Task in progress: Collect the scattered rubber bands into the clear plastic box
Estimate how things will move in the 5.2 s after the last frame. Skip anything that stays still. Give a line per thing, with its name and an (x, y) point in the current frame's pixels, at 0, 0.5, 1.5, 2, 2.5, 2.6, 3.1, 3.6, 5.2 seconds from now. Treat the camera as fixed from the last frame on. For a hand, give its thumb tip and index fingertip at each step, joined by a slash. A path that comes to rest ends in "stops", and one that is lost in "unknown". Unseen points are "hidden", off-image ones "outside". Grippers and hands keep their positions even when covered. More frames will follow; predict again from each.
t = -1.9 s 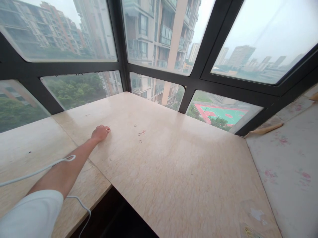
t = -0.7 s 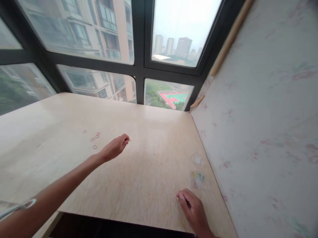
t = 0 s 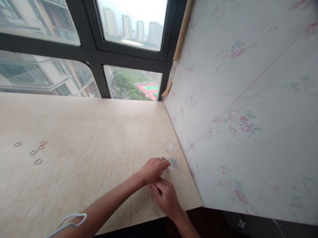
dark rubber band: (39, 161) (39, 161) (39, 161) (38, 165) (54, 165) (55, 166) (116, 159) (176, 169) hidden
left hand: (166, 166)/(169, 169) (149, 167)/(152, 169) (92, 217)/(99, 216) (93, 216)/(99, 215) (93, 215)/(99, 214) (91, 215)/(98, 215) (92, 214)/(101, 212) (97, 215)/(104, 209) (25, 156)/(28, 151)
right hand: (154, 185)/(152, 192) (154, 185)/(152, 193) (41, 175)/(39, 175) (35, 166)/(38, 166) (52, 167)/(54, 166) (55, 167)/(56, 166) (114, 161)/(116, 163) (177, 170)/(176, 168) unknown

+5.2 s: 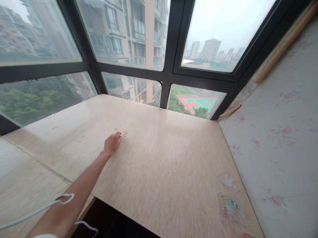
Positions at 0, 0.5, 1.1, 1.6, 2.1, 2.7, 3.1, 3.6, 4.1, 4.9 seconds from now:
dark rubber band: (121, 137) (121, 137) (175, 145) (237, 199) hidden hidden hidden hidden hidden hidden
red rubber band: (125, 135) (125, 135) (125, 135) (125, 135) (125, 135) (125, 135) (125, 135) (125, 137) (135, 143) (205, 188)
left hand: (120, 137)/(121, 134) (120, 138)/(121, 134) (176, 147)/(173, 143) (238, 201)/(240, 199) (226, 194)/(230, 193) (167, 195)/(165, 200) (159, 195)/(146, 206) (157, 200)/(144, 207) (157, 199)/(145, 207) (158, 195)/(146, 201)

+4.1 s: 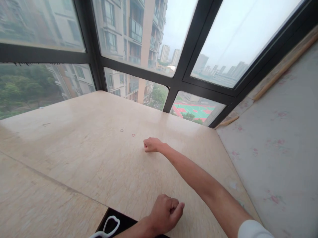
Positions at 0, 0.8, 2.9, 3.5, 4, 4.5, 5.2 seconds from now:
red rubber band: (145, 147) (222, 191) hidden hidden hidden hidden hidden
dark rubber band: (122, 130) (122, 130) (123, 129) (134, 134) (192, 148) (249, 206) hidden
left hand: (181, 205)/(170, 214) (181, 201)/(170, 208) (126, 132)/(125, 135) (135, 133)/(133, 134) (193, 149)/(192, 150) (251, 207)/(250, 209) (225, 197)/(229, 197)
right hand: (146, 150)/(147, 149) (226, 192)/(222, 196) unknown

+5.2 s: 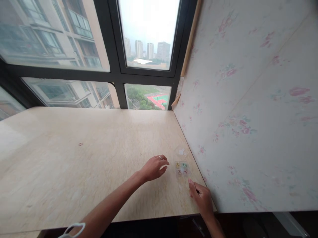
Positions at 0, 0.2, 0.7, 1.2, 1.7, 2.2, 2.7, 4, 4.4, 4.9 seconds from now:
red rubber band: (80, 144) (80, 144) (80, 144) (76, 146) (89, 146) (108, 143) (150, 153) hidden hidden hidden
left hand: (166, 167)/(170, 166) (149, 171)/(153, 170) (125, 177)/(129, 177) (126, 175)/(129, 174) (123, 176)/(127, 177) (122, 175)/(126, 173) (122, 171)/(126, 171) (123, 172)/(127, 171) (123, 173)/(127, 172) (126, 171)/(127, 170)
right hand: (190, 182)/(193, 197) (184, 181)/(187, 198) (93, 156)/(100, 161) (75, 153)/(76, 148) (87, 152)/(89, 148) (107, 144)/(107, 145) (150, 152)/(152, 150) (177, 177)/(179, 186) (158, 191)/(165, 207) (191, 159)/(181, 158)

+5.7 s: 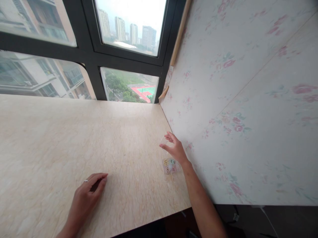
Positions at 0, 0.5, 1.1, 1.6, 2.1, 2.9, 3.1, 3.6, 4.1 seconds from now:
clear plastic lid: (166, 143) (170, 157) (172, 163) (171, 164) stops
left hand: (105, 179)/(106, 177) (165, 176)/(152, 154) (171, 173)/(169, 152) (170, 174)/(169, 156) (172, 175)/(170, 157) (170, 175)/(170, 158) (169, 174)/(169, 160) stops
right hand: (161, 144)/(166, 131) (182, 155)/(171, 144) (179, 168)/(179, 154) (176, 170)/(176, 157) (177, 170)/(177, 156) (176, 170)/(176, 157) (176, 170)/(176, 157) (176, 169)/(174, 156) (176, 170)/(173, 157)

